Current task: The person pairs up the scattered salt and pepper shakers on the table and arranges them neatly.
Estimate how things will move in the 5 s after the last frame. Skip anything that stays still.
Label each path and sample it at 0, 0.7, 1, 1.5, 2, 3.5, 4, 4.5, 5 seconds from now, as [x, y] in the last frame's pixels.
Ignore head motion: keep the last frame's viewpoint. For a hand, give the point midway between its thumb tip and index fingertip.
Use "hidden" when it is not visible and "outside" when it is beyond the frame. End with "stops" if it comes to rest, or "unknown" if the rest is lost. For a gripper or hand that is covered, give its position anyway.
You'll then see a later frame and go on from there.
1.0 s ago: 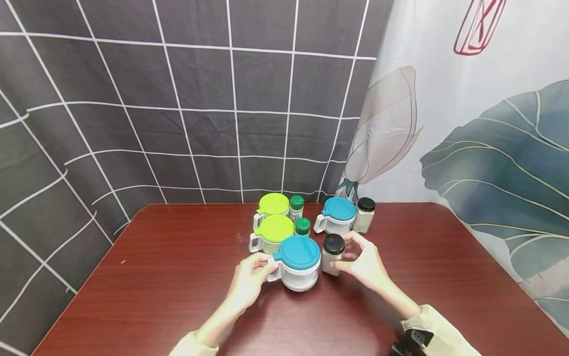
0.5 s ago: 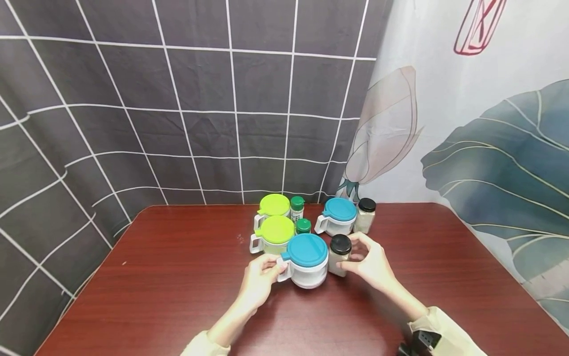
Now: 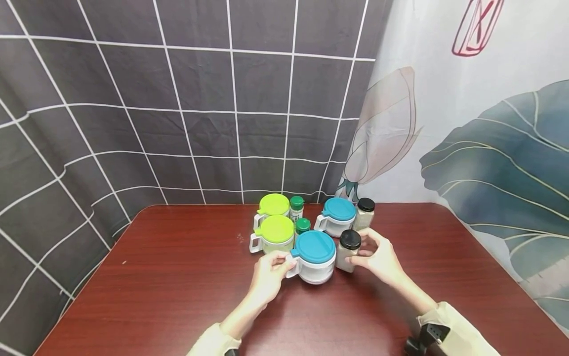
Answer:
white seasoning pot with blue lid: [316, 256] [327, 255] [327, 255] [332, 252] [333, 248] [341, 244] [344, 242] stops
glass shaker with black cap: [348, 251] [358, 249] [363, 246] [369, 244] [370, 243] [372, 241] stops
left hand: [298, 263] [311, 260] [312, 261] [318, 258] [320, 254] [328, 249] [329, 245] stops
right hand: [353, 250] [365, 247] [370, 244] [375, 241] [377, 240] [379, 238] stops

